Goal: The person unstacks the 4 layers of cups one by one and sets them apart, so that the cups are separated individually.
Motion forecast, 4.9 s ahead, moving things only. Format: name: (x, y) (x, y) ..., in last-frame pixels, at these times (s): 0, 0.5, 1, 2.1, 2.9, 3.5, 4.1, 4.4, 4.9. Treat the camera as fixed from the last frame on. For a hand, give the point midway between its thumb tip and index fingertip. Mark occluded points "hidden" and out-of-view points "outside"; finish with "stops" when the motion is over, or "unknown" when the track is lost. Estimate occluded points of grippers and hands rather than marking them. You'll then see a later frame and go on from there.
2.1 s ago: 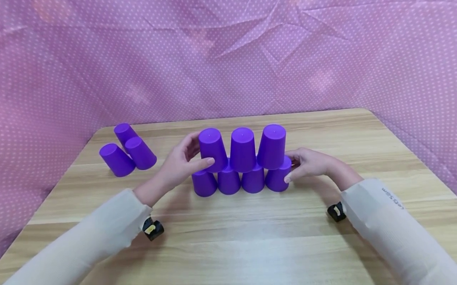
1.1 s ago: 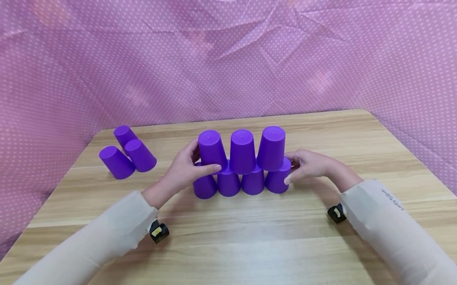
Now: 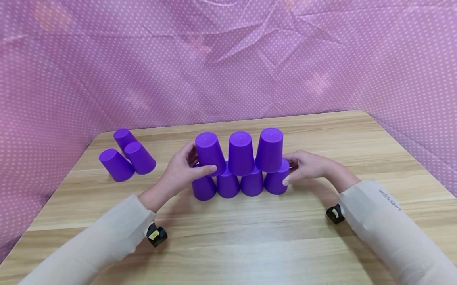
purple plastic cup: (211, 154) (200, 152) (184, 150) (150, 162) (133, 173) (124, 178) (122, 179) (120, 180) (118, 181)
left hand: (209, 155) (198, 152) (183, 151) (149, 160) (130, 171) (121, 175) (119, 177) stops

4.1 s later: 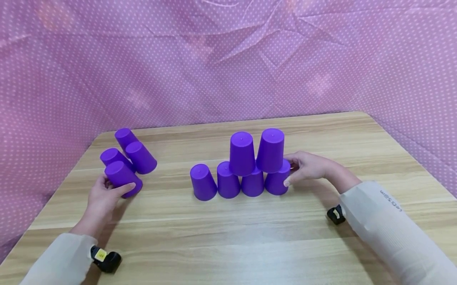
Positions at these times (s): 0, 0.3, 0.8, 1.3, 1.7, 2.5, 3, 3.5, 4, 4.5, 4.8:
left hand: (121, 176) (120, 177) (118, 178) (111, 166) (102, 154) (137, 138) (174, 144) (203, 152) (221, 157) (235, 156) (237, 156)

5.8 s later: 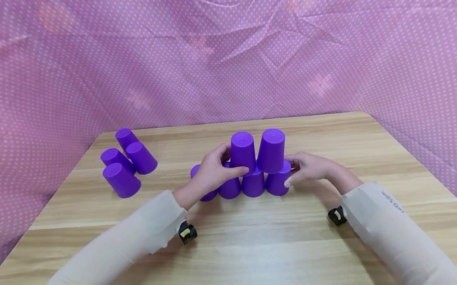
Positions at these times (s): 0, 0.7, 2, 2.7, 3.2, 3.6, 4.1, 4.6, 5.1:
purple plastic cup: (243, 154) (237, 150) (186, 153) (154, 162) (142, 178) (138, 190) (134, 197) (128, 202) (123, 203)
left hand: (241, 158) (235, 155) (187, 157) (156, 166) (144, 178) (138, 188) (133, 195) (130, 197) (124, 199)

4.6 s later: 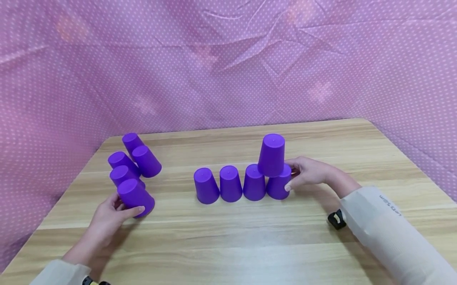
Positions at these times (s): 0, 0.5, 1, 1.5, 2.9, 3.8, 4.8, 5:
left hand: (136, 196) (130, 198) (127, 198) (112, 179) (166, 135) (241, 133) (273, 152) (273, 154)

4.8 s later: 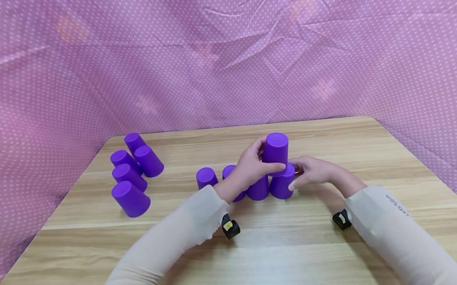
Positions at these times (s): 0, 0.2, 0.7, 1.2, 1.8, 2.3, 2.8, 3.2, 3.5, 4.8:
purple plastic cup: (131, 199) (131, 199) (131, 199) (131, 199) (131, 199) (131, 199) (131, 199) (131, 199) (131, 199) (111, 198)
purple plastic cup: (276, 154) (275, 154) (275, 153) (270, 152) (253, 151) (229, 143) (202, 141) (186, 147) (177, 155) (151, 173)
left hand: (276, 152) (276, 153) (275, 153) (270, 152) (252, 151) (229, 143) (202, 140) (186, 147) (178, 153) (149, 170)

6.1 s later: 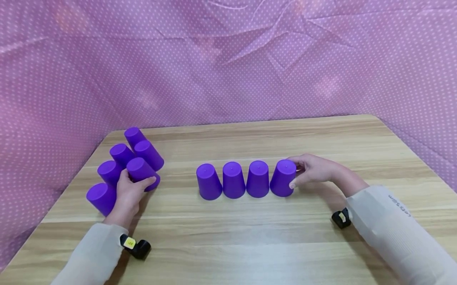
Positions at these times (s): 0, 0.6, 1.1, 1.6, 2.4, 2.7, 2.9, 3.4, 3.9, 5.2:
purple plastic cup: (209, 181) (209, 181) (209, 181) (209, 181) (209, 181) (209, 181) (209, 181) (209, 183) (207, 181) (168, 163)
left hand: (140, 171) (134, 159) (143, 148) (167, 150) (201, 162) (207, 166) (208, 167) (206, 169) (205, 169) (161, 147)

